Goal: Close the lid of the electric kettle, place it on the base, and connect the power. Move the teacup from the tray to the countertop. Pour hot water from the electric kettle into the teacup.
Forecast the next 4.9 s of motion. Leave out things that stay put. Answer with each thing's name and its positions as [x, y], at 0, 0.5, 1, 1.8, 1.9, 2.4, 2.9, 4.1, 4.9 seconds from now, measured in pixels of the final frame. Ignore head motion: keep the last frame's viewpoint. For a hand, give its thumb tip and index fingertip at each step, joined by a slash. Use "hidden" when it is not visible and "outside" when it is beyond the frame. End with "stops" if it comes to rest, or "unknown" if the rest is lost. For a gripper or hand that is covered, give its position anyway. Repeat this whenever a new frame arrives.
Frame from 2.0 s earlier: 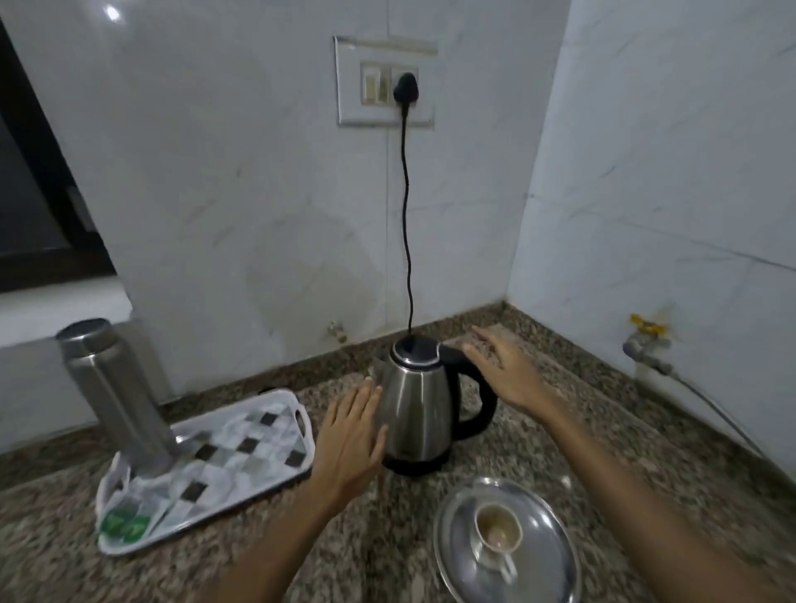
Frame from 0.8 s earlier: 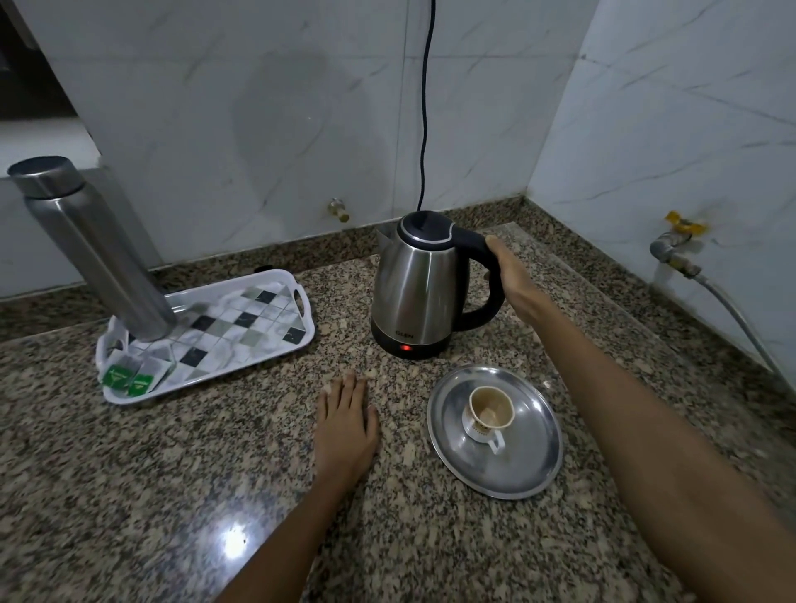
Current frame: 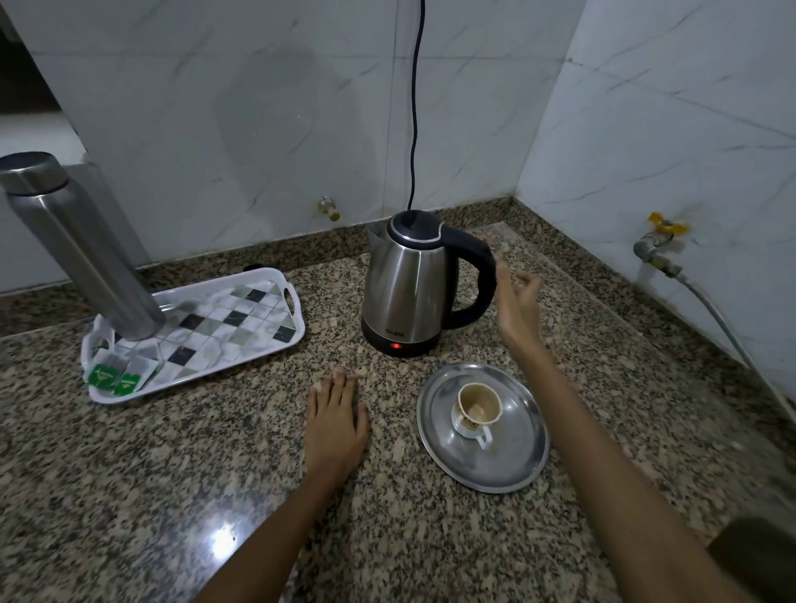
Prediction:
small white teacup: [476, 409] [479, 405] [452, 397] [192, 533] [190, 536] [191, 540] [183, 546] [179, 541] [179, 541]
left hand: [362, 399]/[349, 369] [361, 401]/[349, 370] [324, 405]/[315, 378] [105, 557]/[88, 520] [105, 558]/[89, 521] [103, 560]/[90, 521] [103, 562]/[87, 523] [246, 245]/[243, 211] outside
right hand: [499, 264]/[510, 275] [450, 410]/[483, 398] [422, 407]/[451, 387] [178, 579]/[180, 515] [175, 584]/[176, 518] [185, 588]/[172, 512] [184, 600]/[173, 500] [302, 262]/[311, 228] outside

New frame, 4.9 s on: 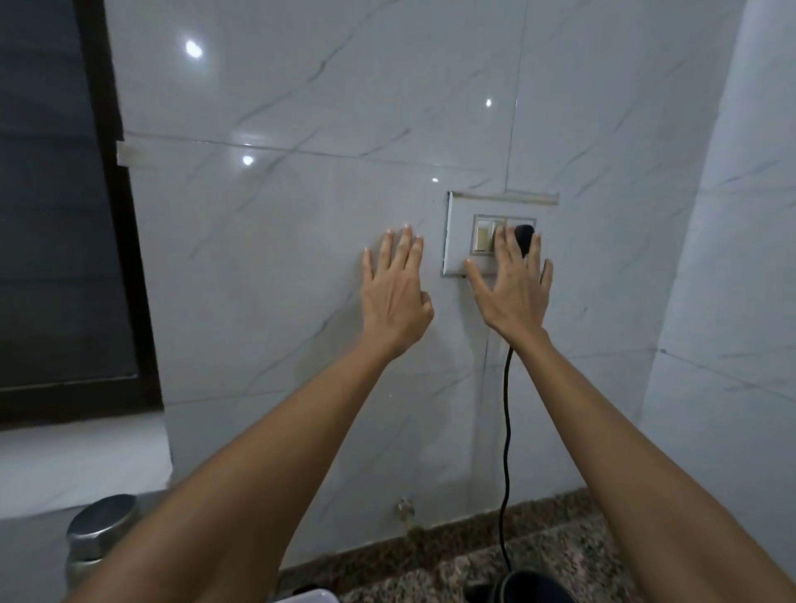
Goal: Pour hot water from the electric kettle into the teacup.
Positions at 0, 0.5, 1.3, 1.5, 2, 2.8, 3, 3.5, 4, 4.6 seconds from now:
steel electric kettle with black handle: [529, 589] [529, 589] [529, 589] [529, 589] outside outside outside outside outside outside
left hand: [414, 288]/[413, 232] [438, 375]/[434, 311] outside outside outside outside outside outside outside outside
right hand: [470, 260]/[504, 227] [491, 333]/[523, 294] outside outside outside outside outside outside outside outside

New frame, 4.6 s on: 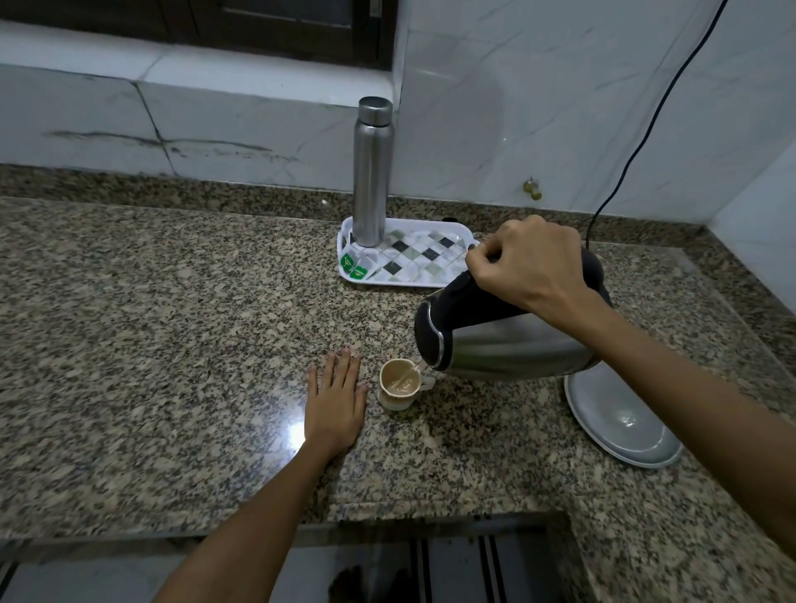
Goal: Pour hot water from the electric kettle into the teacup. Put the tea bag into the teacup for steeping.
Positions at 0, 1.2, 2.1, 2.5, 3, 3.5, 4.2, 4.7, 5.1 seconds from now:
steel electric kettle with black handle: [510, 331] [502, 325] [499, 330] [487, 314] [448, 230] [431, 218] stops
tea bag with green tag: [363, 267] [363, 267] [363, 267] [363, 267] [363, 267] [363, 267] [363, 267] [363, 267] [353, 254]
left hand: [362, 381]/[352, 350] [362, 380]/[351, 349] [362, 380]/[353, 350] [359, 339]/[350, 318] [364, 320]/[355, 302] stops
right hand: [484, 243]/[509, 271] [479, 235]/[505, 263] [479, 243]/[506, 270] [524, 221]/[538, 254] [514, 187]/[509, 197] [487, 184]/[484, 187] [492, 177]/[494, 177] [357, 253]/[346, 239] [358, 246]/[347, 247]

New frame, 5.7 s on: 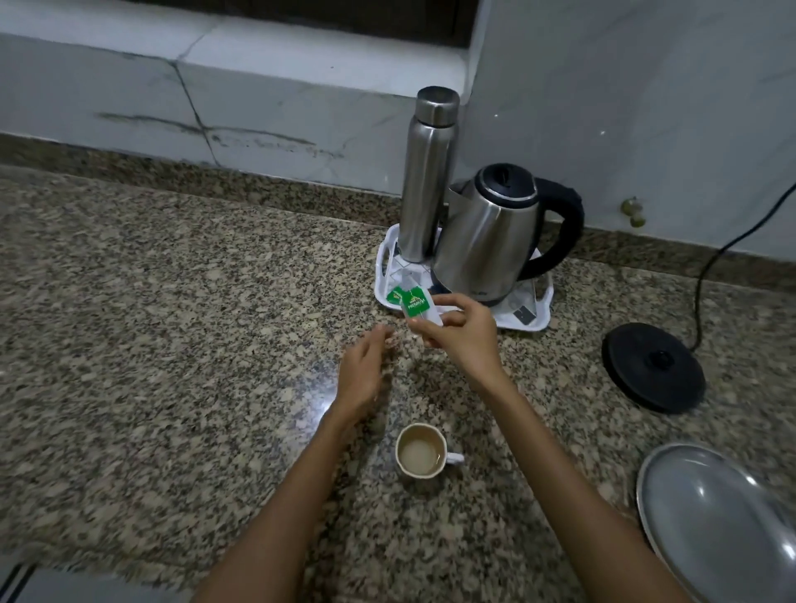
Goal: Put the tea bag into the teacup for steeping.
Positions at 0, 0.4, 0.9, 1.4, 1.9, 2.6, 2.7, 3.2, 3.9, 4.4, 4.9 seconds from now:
tea bag with green tag: [420, 306] [429, 360] [433, 380] [432, 393] [411, 387] [424, 463] [425, 465] [425, 472] [413, 476] [414, 473] [420, 465]
left hand: [387, 325]/[407, 329] [424, 359]/[428, 372] [432, 370]/[445, 378] [437, 398]/[436, 392] [416, 395]/[414, 383] [430, 441]/[427, 432] [426, 446]/[426, 433] [426, 440]/[421, 432] [367, 434]/[368, 413] [355, 457]/[352, 421] [356, 457]/[353, 423]
right hand: [409, 323]/[427, 303] [416, 378]/[444, 364] [437, 370]/[447, 365] [472, 360]/[474, 362] [487, 352]/[493, 335] [489, 356]/[491, 334] [478, 366]/[478, 346] [472, 378]/[473, 359] [458, 396]/[456, 374] [455, 400]/[451, 374] [449, 408]/[445, 388]

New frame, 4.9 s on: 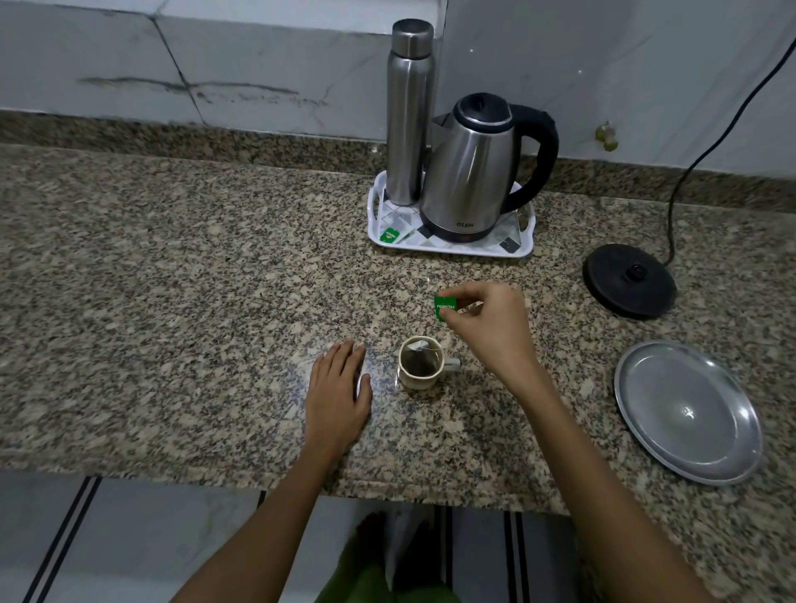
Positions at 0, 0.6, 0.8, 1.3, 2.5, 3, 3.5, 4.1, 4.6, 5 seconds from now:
tea bag with green tag: [420, 356] [418, 358] [416, 359] [413, 364] [414, 362] [418, 365] [404, 369] [408, 364] stops
right hand: [442, 309]/[438, 293] [437, 315]/[441, 303] [432, 317]/[438, 307] [427, 318]/[432, 305] [454, 269]/[453, 257] [449, 256]/[447, 249] [430, 291]/[432, 281] [426, 311]/[428, 305] [429, 313]/[430, 307] [422, 317]/[427, 309]

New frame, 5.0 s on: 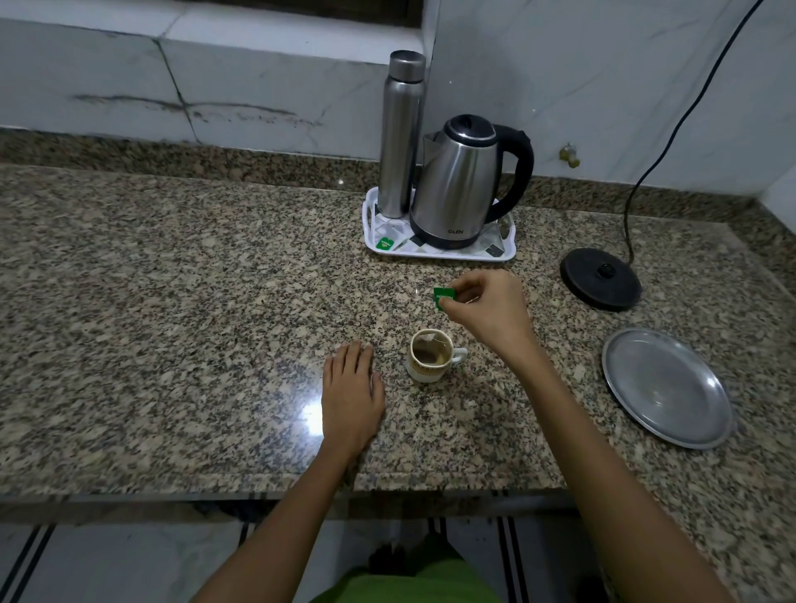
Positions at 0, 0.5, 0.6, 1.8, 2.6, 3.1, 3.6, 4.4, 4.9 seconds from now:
right hand: [439, 301]/[444, 293] [442, 291]/[446, 282] [449, 276]/[451, 265] [469, 232]/[470, 221] [446, 282]/[449, 275] [434, 312]/[438, 304] [425, 326]/[429, 319] stops

